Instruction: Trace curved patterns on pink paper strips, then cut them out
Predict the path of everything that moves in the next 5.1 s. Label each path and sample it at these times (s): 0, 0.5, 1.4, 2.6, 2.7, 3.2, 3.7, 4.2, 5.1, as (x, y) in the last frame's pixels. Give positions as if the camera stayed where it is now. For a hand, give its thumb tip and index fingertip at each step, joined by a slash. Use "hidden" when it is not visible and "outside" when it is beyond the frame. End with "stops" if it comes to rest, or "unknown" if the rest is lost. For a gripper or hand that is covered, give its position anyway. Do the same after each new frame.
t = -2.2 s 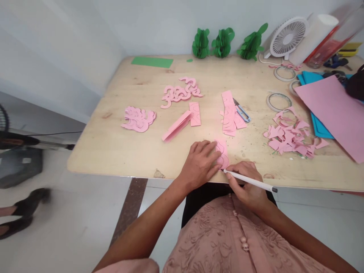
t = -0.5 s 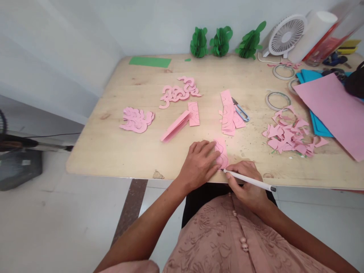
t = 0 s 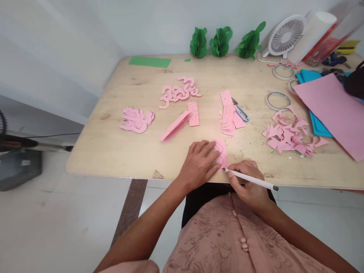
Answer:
white pen with dark end: (251, 179) (253, 178) (255, 177) (255, 176) (255, 176) (253, 176) (252, 175) (251, 173) (249, 169)
right hand: (230, 172)/(229, 173) (232, 171)/(230, 173) (234, 169)/(232, 170) (236, 167)/(233, 167) (235, 167)/(233, 167) (235, 167)/(232, 165) (235, 166)/(232, 163) (234, 164)/(232, 162) (232, 161)/(229, 160)

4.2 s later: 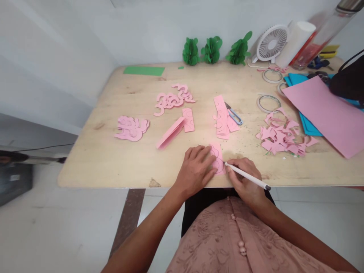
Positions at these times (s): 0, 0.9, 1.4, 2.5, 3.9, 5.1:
white pen with dark end: (247, 176) (244, 171) (241, 168) (239, 185) (236, 189) (238, 190)
left hand: (215, 169)/(216, 160) (214, 168)/(216, 160) (214, 168)/(216, 160) (215, 169)/(216, 156) (212, 169)/(213, 153) (214, 172)/(212, 155)
right hand: (230, 167)/(227, 166) (227, 165)/(225, 163) (224, 163)/(222, 161) (226, 170)/(218, 161) stops

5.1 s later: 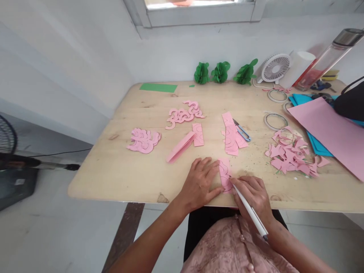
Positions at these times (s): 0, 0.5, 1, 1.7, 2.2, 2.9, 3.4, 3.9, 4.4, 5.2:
white pen with dark end: (250, 211) (256, 192) (243, 174) (241, 175) (242, 175) (246, 177) (247, 179) (249, 180) (250, 179) (246, 179)
right hand: (235, 189)/(227, 180) (235, 181)/(228, 173) (226, 169)/(223, 168) (225, 169)/(222, 168) (225, 169)/(223, 169) (228, 172)/(225, 171) (229, 174)/(227, 172) (230, 174)/(228, 173) (230, 175)/(228, 173) (226, 175)/(225, 175)

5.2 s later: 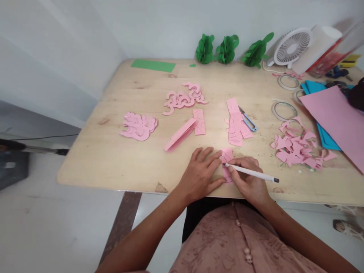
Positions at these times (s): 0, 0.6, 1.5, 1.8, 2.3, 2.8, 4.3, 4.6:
white pen with dark end: (251, 172) (251, 173) (252, 172) (254, 173) (255, 172) (261, 177) (254, 181) (253, 180)
right hand: (229, 167)/(228, 167) (229, 167)/(228, 167) (231, 167)/(230, 167) (233, 166)/(231, 166) (234, 166)/(233, 165) (237, 169)/(235, 168) (234, 175)/(231, 174) (232, 174)/(229, 173)

